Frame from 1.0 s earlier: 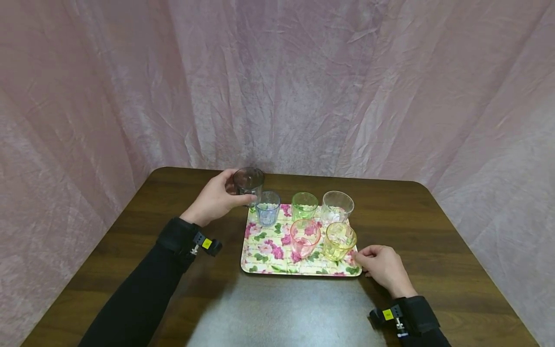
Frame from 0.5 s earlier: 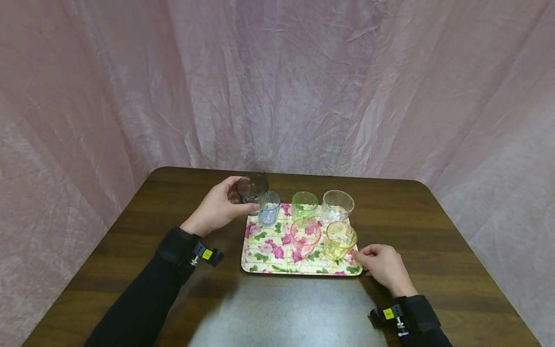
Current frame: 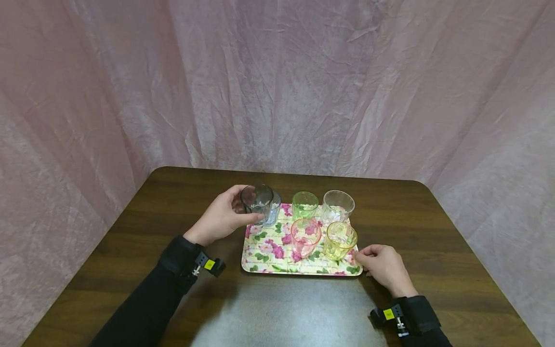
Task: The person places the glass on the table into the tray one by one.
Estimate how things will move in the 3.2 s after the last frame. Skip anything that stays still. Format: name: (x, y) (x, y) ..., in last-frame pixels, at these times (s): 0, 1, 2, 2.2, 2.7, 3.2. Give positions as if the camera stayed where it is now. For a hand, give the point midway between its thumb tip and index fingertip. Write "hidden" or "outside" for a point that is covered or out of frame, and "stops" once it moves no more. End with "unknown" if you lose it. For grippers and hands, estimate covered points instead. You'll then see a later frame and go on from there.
dark gray translucent glass: (258, 202) (262, 219) (265, 234) (266, 236) (266, 237) hidden
left hand: (256, 203) (261, 220) (265, 234) stops

